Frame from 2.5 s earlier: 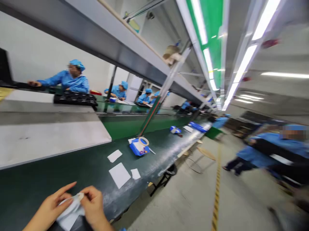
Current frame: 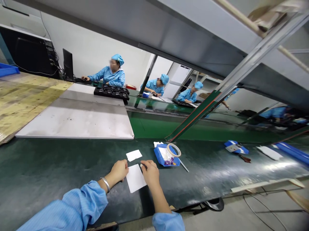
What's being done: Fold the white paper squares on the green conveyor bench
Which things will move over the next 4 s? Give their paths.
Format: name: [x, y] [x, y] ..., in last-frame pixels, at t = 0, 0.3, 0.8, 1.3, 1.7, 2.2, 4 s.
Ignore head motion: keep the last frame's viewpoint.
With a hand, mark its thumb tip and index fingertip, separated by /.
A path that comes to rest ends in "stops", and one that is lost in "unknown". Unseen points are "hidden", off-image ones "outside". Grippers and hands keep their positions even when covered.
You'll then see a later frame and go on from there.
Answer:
white paper square: [136, 178] [135, 178] [135, 178] [121, 183] [122, 182] [123, 179] hidden
left hand: [126, 169]/[127, 170] [126, 170]/[127, 169] [126, 169]/[129, 169] [113, 188]/[113, 191] [114, 177]/[116, 178] [113, 175]/[116, 174] unknown
right hand: [144, 166]/[141, 163] [141, 166]/[138, 166] [144, 168]/[142, 168] [133, 192]/[130, 191] [133, 182]/[130, 183] [132, 177]/[130, 178] unknown

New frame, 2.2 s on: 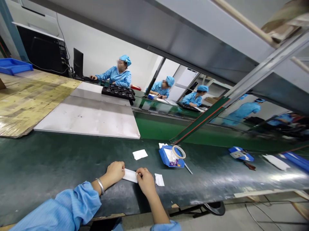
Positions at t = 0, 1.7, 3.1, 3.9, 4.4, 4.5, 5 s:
white paper square: [130, 175] hidden [111, 161] stops

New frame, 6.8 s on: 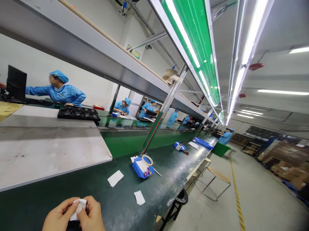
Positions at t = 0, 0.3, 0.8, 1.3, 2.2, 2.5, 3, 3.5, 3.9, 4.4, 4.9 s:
white paper square: [78, 209] [80, 209] [111, 198] [126, 190] stops
folded white paper rectangle: [115, 178] [115, 178] [115, 178] [115, 178] [114, 176] [115, 176] [93, 210] [90, 217] [90, 214] [87, 213] [87, 214]
left hand: [79, 203]/[78, 201] [81, 202]/[81, 200] [80, 201]/[82, 200] [80, 203]/[82, 202] [80, 204]/[82, 203] [80, 204]/[83, 203] [85, 213]/[86, 193] [86, 214]/[84, 218] [86, 209]/[81, 216] [87, 210]/[86, 211] [87, 213]/[89, 210]

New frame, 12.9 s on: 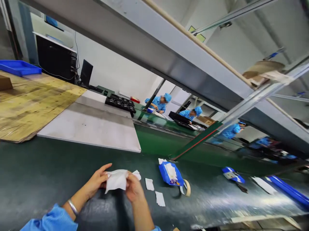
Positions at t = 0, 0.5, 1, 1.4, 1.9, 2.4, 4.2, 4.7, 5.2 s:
white paper square: [116, 180] [98, 189] [93, 191] [92, 196] [94, 191] [94, 192] hidden hidden [92, 191]
left hand: [110, 175]/[111, 166] [97, 181]/[99, 170] [81, 192]/[88, 180] [76, 216]/[83, 214] [96, 211]/[98, 213] [97, 195]/[97, 198] unknown
right hand: [125, 177]/[125, 178] [119, 192]/[121, 189] [121, 204]/[121, 198] [114, 197]/[114, 193] [116, 194]/[114, 193] [113, 198]/[110, 195] unknown

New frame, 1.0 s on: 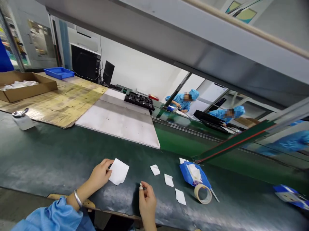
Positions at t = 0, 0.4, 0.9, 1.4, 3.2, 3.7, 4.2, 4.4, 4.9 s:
left hand: [109, 170]/[114, 162] [106, 186]/[111, 186] [121, 187]/[122, 189] [121, 175]/[121, 178] unknown
right hand: [142, 188]/[141, 184] [136, 181]/[135, 178] [137, 179]/[135, 178] [135, 181]/[132, 178] unknown

